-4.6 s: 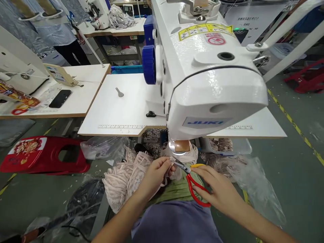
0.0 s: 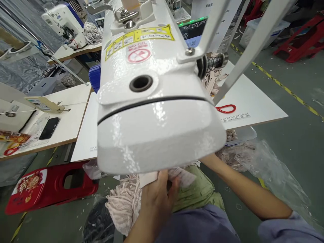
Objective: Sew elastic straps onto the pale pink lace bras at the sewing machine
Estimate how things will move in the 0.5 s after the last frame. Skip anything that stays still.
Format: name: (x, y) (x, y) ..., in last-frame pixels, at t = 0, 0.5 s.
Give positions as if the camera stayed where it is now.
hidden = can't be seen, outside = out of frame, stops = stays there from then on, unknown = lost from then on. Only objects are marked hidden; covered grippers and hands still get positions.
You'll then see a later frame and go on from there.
pale pink lace bra: (175, 175) (176, 169)

